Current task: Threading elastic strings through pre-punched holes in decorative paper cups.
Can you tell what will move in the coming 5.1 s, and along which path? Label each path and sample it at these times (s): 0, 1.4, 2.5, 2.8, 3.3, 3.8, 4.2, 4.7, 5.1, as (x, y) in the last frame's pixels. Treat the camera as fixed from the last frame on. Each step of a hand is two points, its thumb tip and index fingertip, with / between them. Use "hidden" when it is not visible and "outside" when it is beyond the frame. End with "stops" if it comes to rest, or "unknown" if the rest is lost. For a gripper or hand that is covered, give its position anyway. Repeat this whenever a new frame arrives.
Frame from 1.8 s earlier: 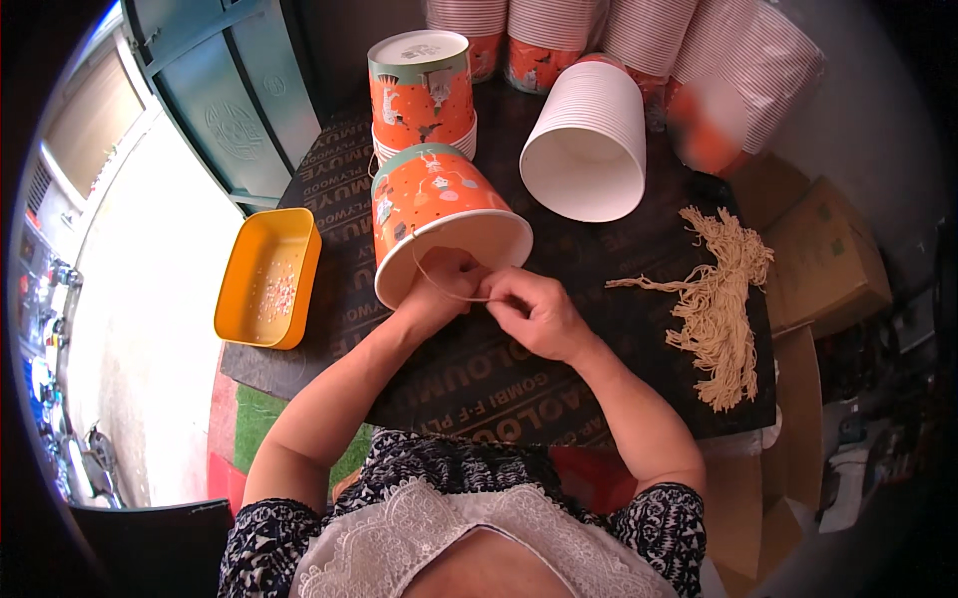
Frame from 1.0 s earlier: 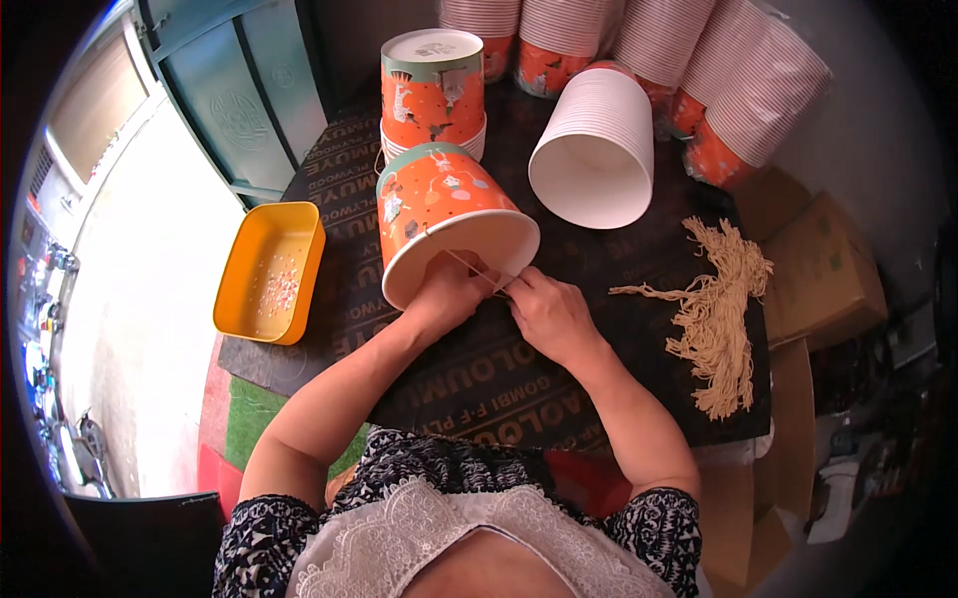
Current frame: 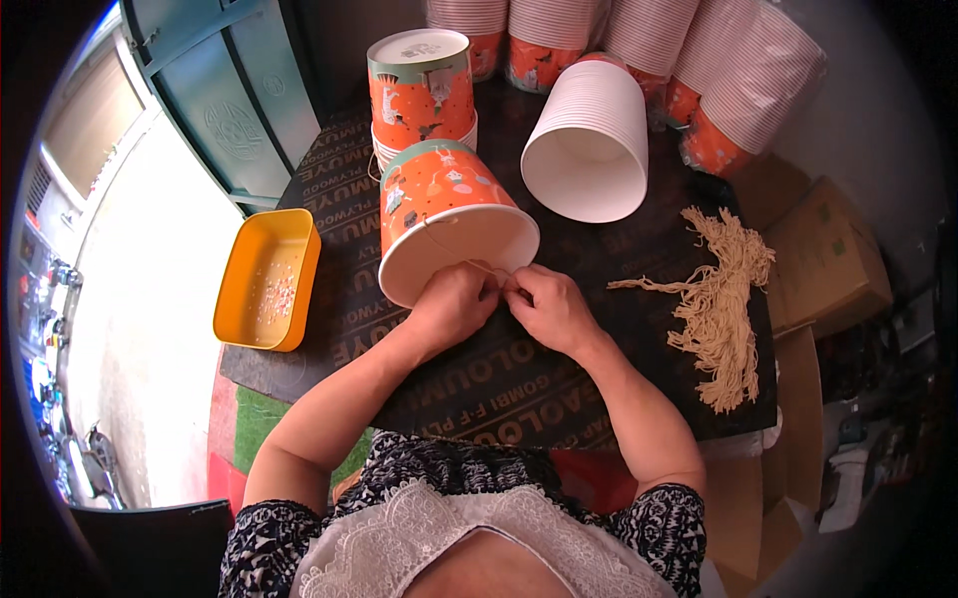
beige elastic string: (486, 271) (478, 291) (476, 284) (481, 285) (477, 287) (472, 294) (468, 290) stops
left hand: (492, 295)/(489, 294) (492, 283)/(488, 290) (491, 272)/(490, 277) (490, 264)/(493, 278) (482, 268)/(493, 273) (475, 280)/(476, 268) (480, 287)/(478, 284) stops

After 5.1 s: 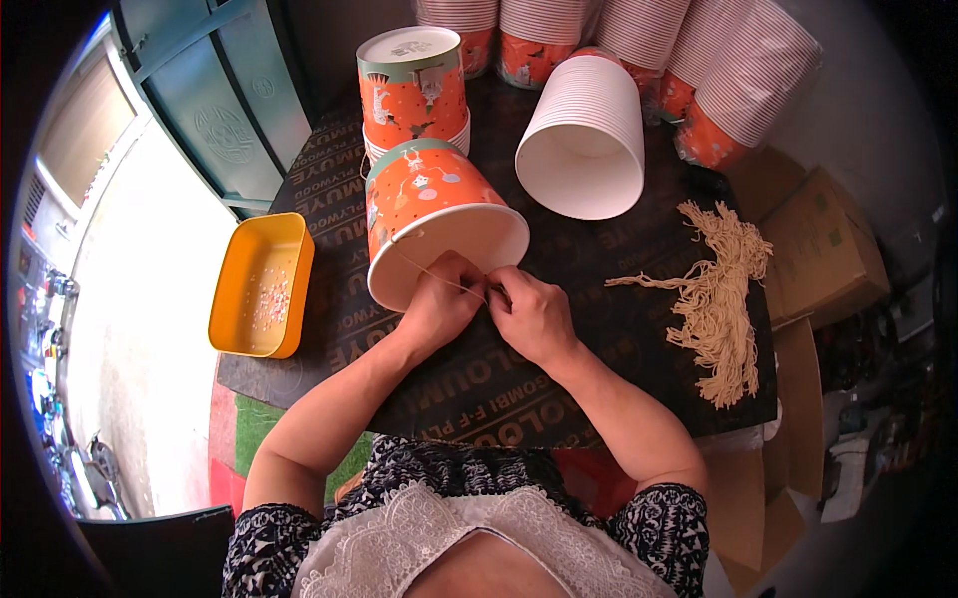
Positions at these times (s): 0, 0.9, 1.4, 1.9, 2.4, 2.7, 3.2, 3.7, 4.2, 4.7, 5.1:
beige elastic string: (461, 289) (461, 288) (464, 293) (466, 298) (469, 296) (470, 296) (469, 295) (468, 293) (465, 279) (462, 279) (461, 268)
left hand: (479, 287)/(479, 286) (479, 281)/(479, 277) (479, 282)/(478, 280) (476, 284)/(481, 281) (465, 283)/(474, 275) (469, 282)/(476, 274) (486, 286)/(482, 277) (476, 277)/(472, 277) (468, 273)/(464, 277) (458, 276)/(458, 278) (456, 269)/(456, 271)
right hand: (496, 289)/(499, 282) (493, 291)/(496, 282) (495, 288)/(498, 284) (496, 284)/(496, 283) (499, 280)/(497, 278) (499, 279)/(497, 277) (497, 279)/(495, 277) (503, 281)/(505, 279) (508, 285)/(511, 284) (510, 290)/(510, 290) (499, 264)/(510, 273)

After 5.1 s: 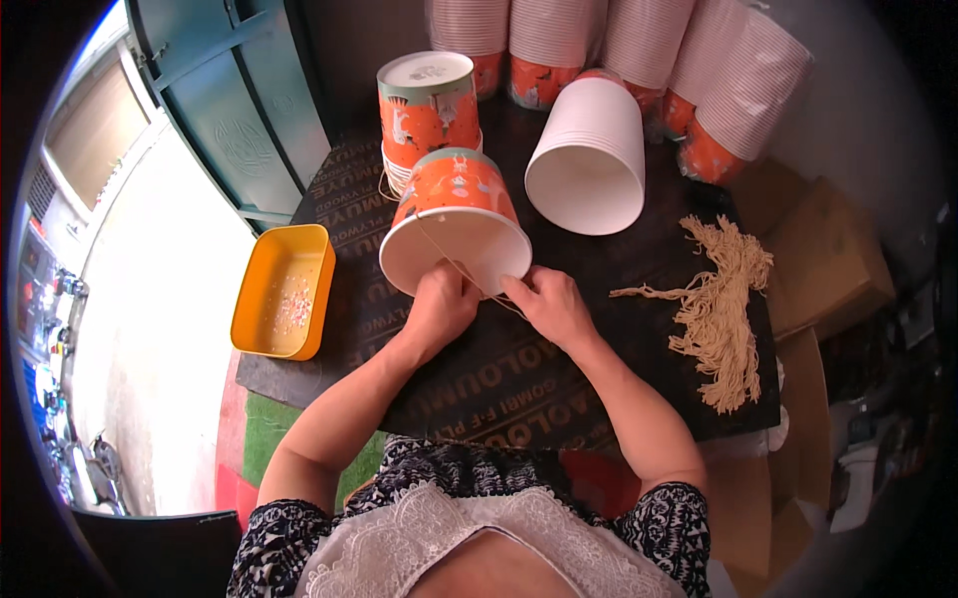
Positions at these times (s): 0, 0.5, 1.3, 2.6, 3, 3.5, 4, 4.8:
orange patterned paper cup: (455, 218) (470, 194) (368, 115) (272, 87) (336, 68) (392, 49) (425, 70) (433, 89)
beige elastic string: (473, 281) (481, 274) (491, 165) (306, 169) (371, 133) hidden hidden hidden
left hand: (468, 282)/(468, 284) (396, 262)/(400, 297) (312, 124)/(335, 117) (292, 95)/(208, 93) (341, 64)/(277, 82) (401, 48)/(330, 42) (434, 78)/(367, 44) (439, 104)/(376, 59)
right hand: (508, 277)/(519, 286) (530, 226)/(533, 257) (520, 176)/(517, 152) (504, 236)/(493, 204) (563, 292)/(556, 284) (542, 306)/(536, 298) stops

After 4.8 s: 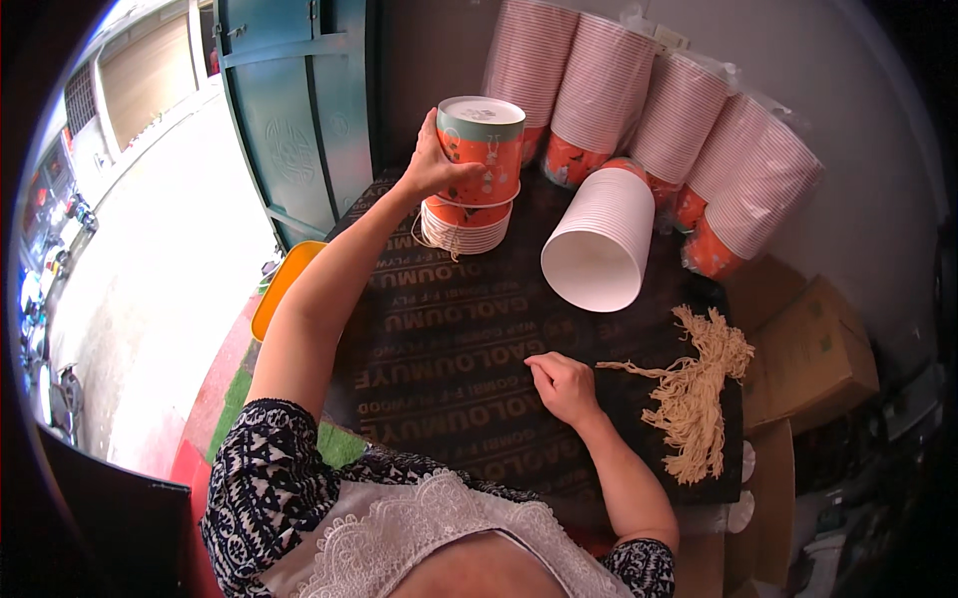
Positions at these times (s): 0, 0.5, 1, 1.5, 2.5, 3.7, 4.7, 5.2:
orange patterned paper cup: (479, 152) (477, 158) (475, 161) (474, 164) (454, 165) (470, 180) (472, 167) (472, 167)
left hand: (481, 168)/(434, 111) (482, 176)/(434, 115) (481, 181)/(438, 118) (480, 184)/(440, 120) (446, 157)/(399, 112) (522, 141)/(504, 123) (470, 234)/(448, 239) (460, 229)/(448, 235)

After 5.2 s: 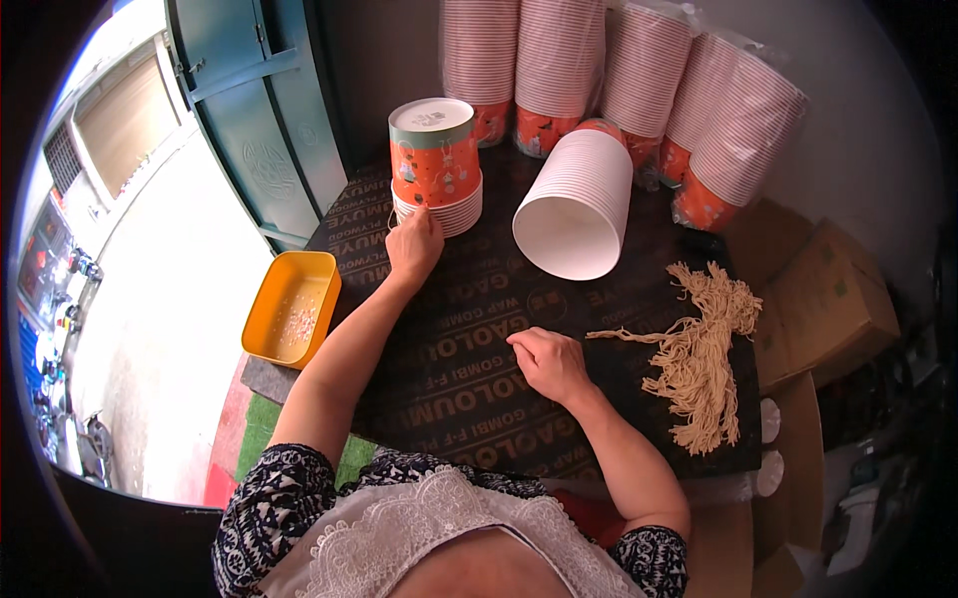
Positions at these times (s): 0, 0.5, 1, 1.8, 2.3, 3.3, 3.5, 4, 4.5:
orange patterned paper cup: (566, 238) (566, 238) (566, 238) (566, 238) (571, 235) (564, 241) (561, 250) (487, 265) (440, 285)
left hand: (434, 216)/(424, 223) (448, 232)/(442, 238) outside (377, 435)/(414, 379) (512, 227)/(499, 219) (512, 227)/(517, 211) (506, 238)/(511, 230) (430, 234)/(440, 234) (401, 226)/(407, 231)
right hand: (519, 344)/(515, 340) (520, 343)/(515, 340) (520, 344)/(515, 340) (543, 327)/(537, 320) (609, 259)/(625, 256) (613, 263)/(620, 262) (603, 275)/(615, 258) (607, 293)/(603, 292) (620, 317)/(621, 313)

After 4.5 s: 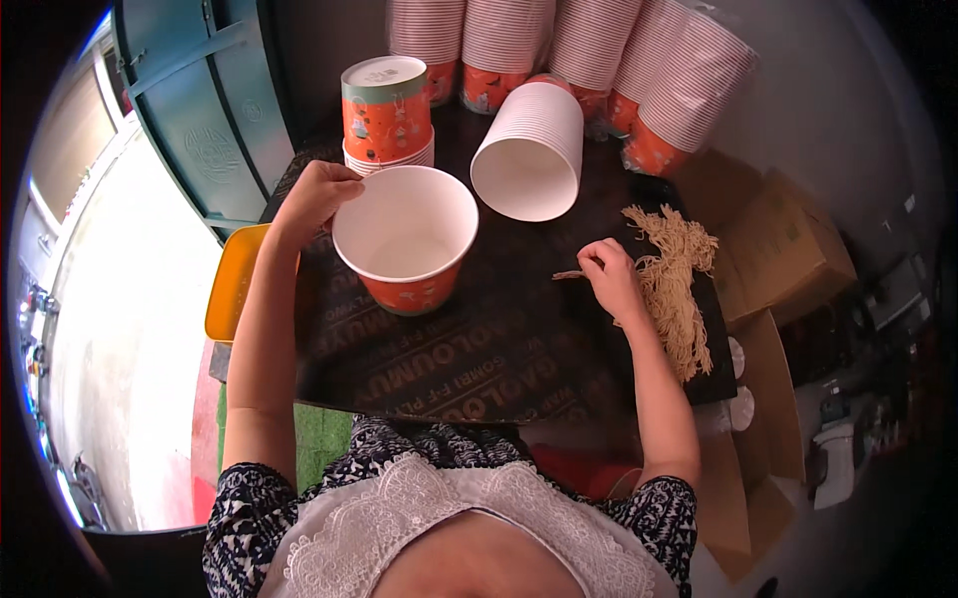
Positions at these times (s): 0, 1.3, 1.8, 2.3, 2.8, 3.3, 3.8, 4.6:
left hand: (360, 185)/(366, 191) (573, 281)/(572, 285) (614, 274)/(609, 268) (625, 262)/(627, 257) (628, 266)/(625, 268) (638, 279)/(634, 275) (607, 243)/(612, 253) (557, 219)/(571, 208)
right hand: (584, 259)/(585, 256) (647, 285)/(642, 278) (634, 320)/(629, 303) (659, 275)/(658, 260) (651, 271)/(648, 270) stops

